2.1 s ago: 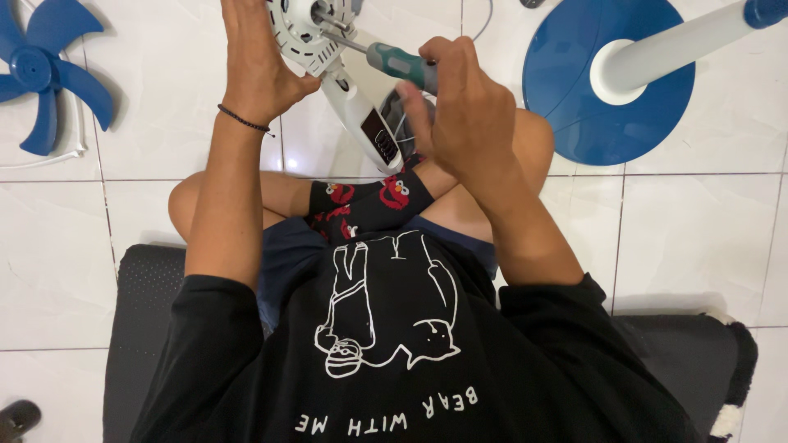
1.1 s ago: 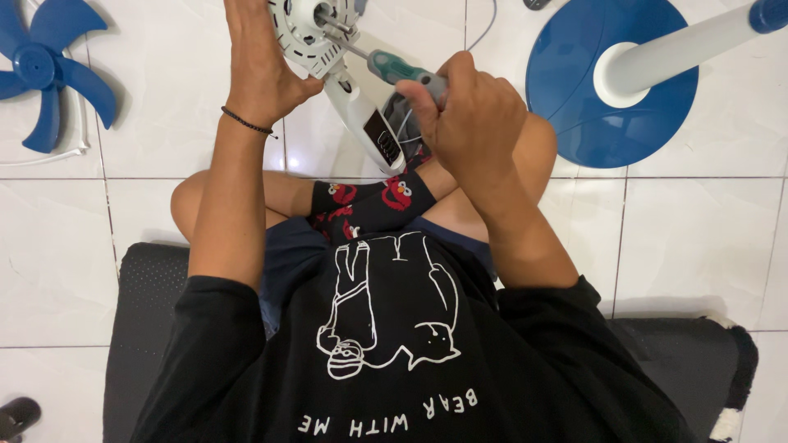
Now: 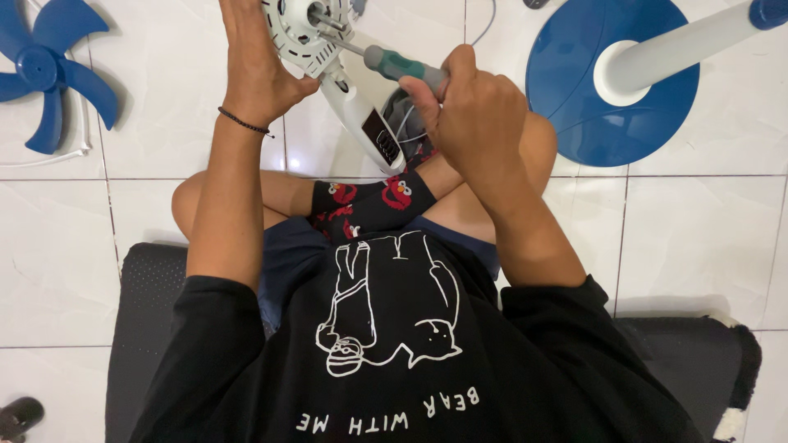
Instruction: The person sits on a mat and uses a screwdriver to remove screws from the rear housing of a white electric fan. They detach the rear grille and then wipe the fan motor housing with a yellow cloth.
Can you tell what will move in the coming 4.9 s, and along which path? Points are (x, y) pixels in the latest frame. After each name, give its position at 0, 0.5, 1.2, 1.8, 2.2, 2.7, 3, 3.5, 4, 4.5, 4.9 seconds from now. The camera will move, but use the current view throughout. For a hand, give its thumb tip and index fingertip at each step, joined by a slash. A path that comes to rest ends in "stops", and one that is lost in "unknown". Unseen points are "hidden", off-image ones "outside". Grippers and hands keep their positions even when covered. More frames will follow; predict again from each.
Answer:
green and gray screwdriver: (385, 62) (383, 62) (386, 58) (387, 61) (384, 61) (381, 63) (384, 67) (384, 74) (365, 30) (356, 27) (349, 12)
right hand: (404, 84)/(447, 73) (400, 85)/(440, 67) (398, 78)/(441, 56) (402, 88)/(405, 60) (409, 88)/(382, 58) (395, 93)/(374, 53) (392, 88)/(379, 54) (394, 100)/(381, 60) (390, 59)/(369, 20) (384, 60)/(363, 18) (381, 35)/(356, 7)

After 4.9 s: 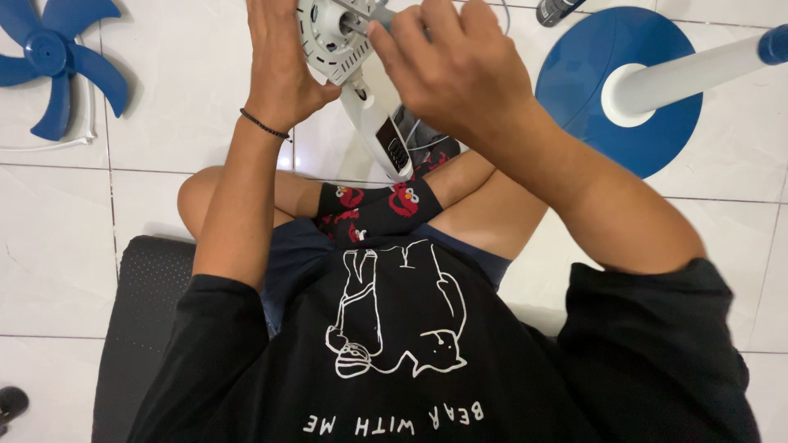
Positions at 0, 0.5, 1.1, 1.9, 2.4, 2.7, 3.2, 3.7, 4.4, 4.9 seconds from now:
green and gray screwdriver: (384, 18) (390, 18) (389, 19) (381, 18) (390, 21) (386, 19) (379, 25) (439, 23) (413, 44) (411, 43)
right hand: (412, 43)/(392, 15) (402, 50)/(427, 21) (400, 70)/(417, 15) (421, 40)/(409, 5) (394, 52)/(400, 24) (406, 50)/(387, 19) (394, 51)/(381, 20) (447, 50)/(447, 18) (428, 75)/(423, 32) (427, 74)/(421, 32)

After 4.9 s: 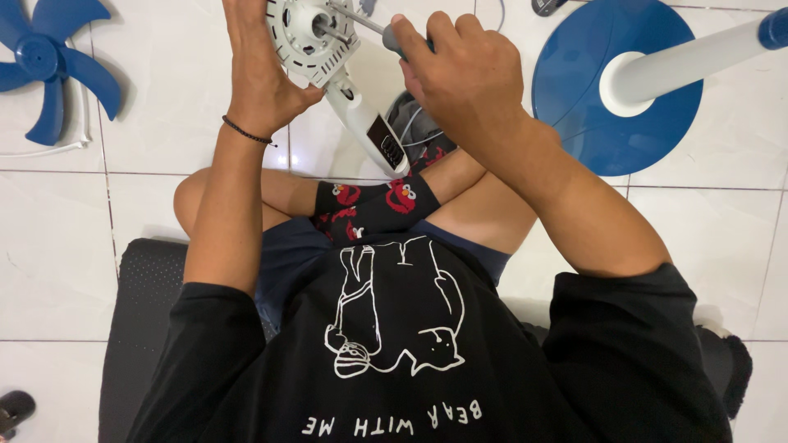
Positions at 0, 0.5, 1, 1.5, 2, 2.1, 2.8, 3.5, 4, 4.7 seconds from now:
white fan motor housing with control column: (331, 75) (332, 76) (331, 76) (331, 79) (333, 79) (333, 79) (314, 71) (281, 114) (288, 106) (275, 101)
green and gray screwdriver: (393, 37) (395, 32) (392, 34) (390, 27) (387, 32) (393, 36) outside (538, 11) outside (492, 68)
left hand: (317, 81)/outside (319, 82)/outside (317, 83)/outside (318, 86)/outside (320, 89)/outside (320, 89)/outside (310, 81)/outside (282, 129)/(198, 73) (295, 127)/(202, 67) (312, 120)/(263, 103)
right hand: (412, 67)/(402, 25) (405, 61)/(407, 16) (410, 60)/(404, 18) (403, 62)/(394, 24) (404, 60)/(379, 23) (408, 69)/(375, 21) outside (532, 23)/(547, 5) (530, 14)/outside (489, 88)/(498, 57)

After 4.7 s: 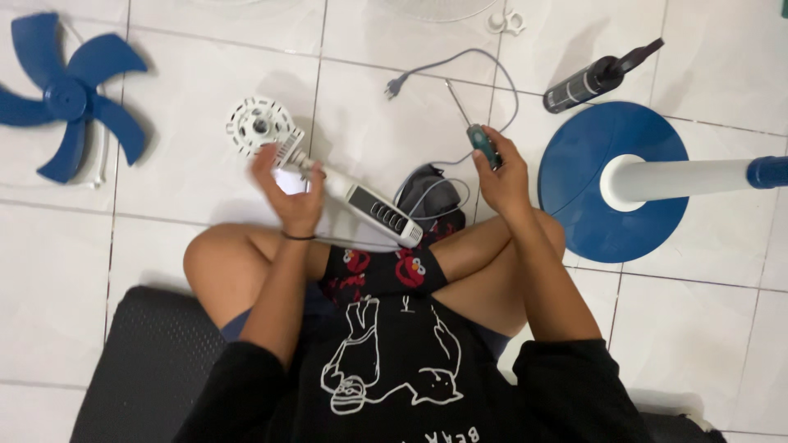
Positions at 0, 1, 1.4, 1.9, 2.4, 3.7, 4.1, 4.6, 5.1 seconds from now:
green and gray screwdriver: (478, 137) (388, 208) (377, 209) (387, 206) (476, 186) (474, 184) (446, 204) (365, 213) (359, 211)
left hand: (318, 165)/(277, 148) (321, 173)/(336, 167) (311, 181)/(312, 171) (294, 184)/(298, 179) (311, 196)/(311, 194) (415, 179)/(416, 179) (383, 179)/(387, 174) (305, 197)/(310, 189) (301, 195)/(305, 187)
right hand: (475, 153)/(483, 128) (389, 222)/(382, 194) (384, 225)/(377, 197) (393, 218)/(389, 192) (478, 195)/(480, 179) (476, 196)/(479, 175) (447, 217)/(448, 192) (374, 227)/(366, 200) (369, 225)/(360, 197)

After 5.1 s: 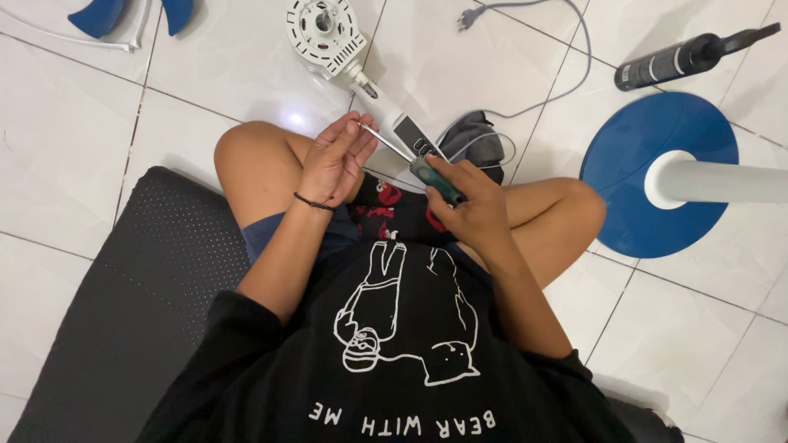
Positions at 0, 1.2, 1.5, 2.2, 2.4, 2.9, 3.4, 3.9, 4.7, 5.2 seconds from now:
white fan motor housing with control column: (348, 65) (348, 65) (348, 65) (348, 65) (364, 94) (361, 96) (342, 105) (335, 99) (340, 102) (336, 91)
green and gray screwdriver: (424, 171) (421, 168) (416, 162) (396, 95) (384, 93) (364, 79) hidden hidden hidden (342, 38)
small metal screw: (356, 121) (355, 122) (360, 104) (323, 67) (319, 71) (312, 71) hidden hidden hidden (291, 64)
left hand: (349, 126)/(356, 117) (347, 122)/(355, 120) (344, 115)/(353, 112) (371, 121)/(285, 14) (378, 123)/(302, 15) (371, 107)/(300, 14) (371, 101)/(303, 10) (371, 95)/(305, 8) (371, 99)/(301, 5) (339, 73)/(302, 36)
right hand: (429, 189)/(430, 155) (425, 184)/(429, 154) (428, 180)/(434, 158) (411, 114)/(420, 89) (401, 112)/(403, 87) (381, 93)/(374, 75) (342, 78)/(305, 30) (309, 61)/(285, 32) (329, 54)/(316, 37) (360, 22)/(361, 14)

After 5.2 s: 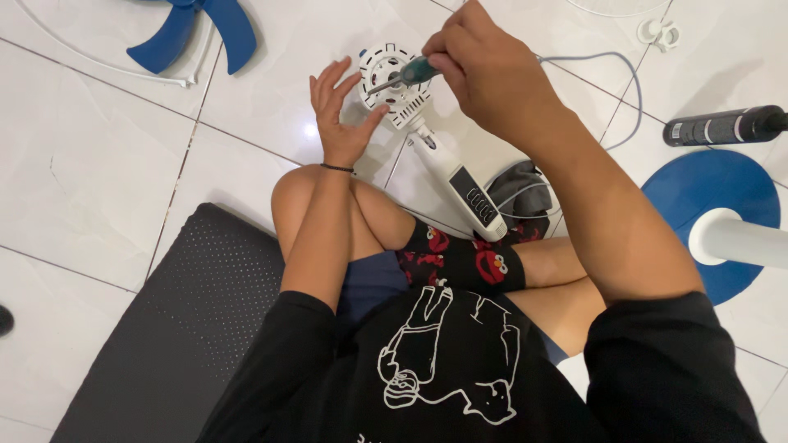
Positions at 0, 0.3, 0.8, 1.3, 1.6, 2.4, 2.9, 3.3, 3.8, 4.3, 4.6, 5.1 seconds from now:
white fan motor housing with control column: (412, 117) (412, 117) (412, 117) (412, 117) (412, 117) (410, 118) (412, 121) (409, 122) (412, 121) (410, 123) (396, 124) (398, 125)
green and gray screwdriver: (415, 71) (417, 72) (409, 83) (399, 94) (408, 95) (402, 86) (391, 87) hidden hidden hidden hidden hidden
left hand: (387, 106)/(360, 73) (374, 101)/(369, 90) (375, 98)/(371, 94) (375, 100)/(372, 96) (376, 102)/(373, 95) (415, 140)/(349, 52) (413, 131)/(361, 51) stops
right hand: (432, 59)/(434, 52) (439, 57)/(444, 55) (442, 95)/(421, 81) (438, 115)/(417, 107) (417, 112)/(424, 81) (410, 104)/(418, 76) (400, 97)/(396, 74) (403, 90)/(397, 74) (397, 84)/(394, 70) (385, 86)/(403, 64) (399, 89)/(398, 70) (401, 95)/(392, 79)

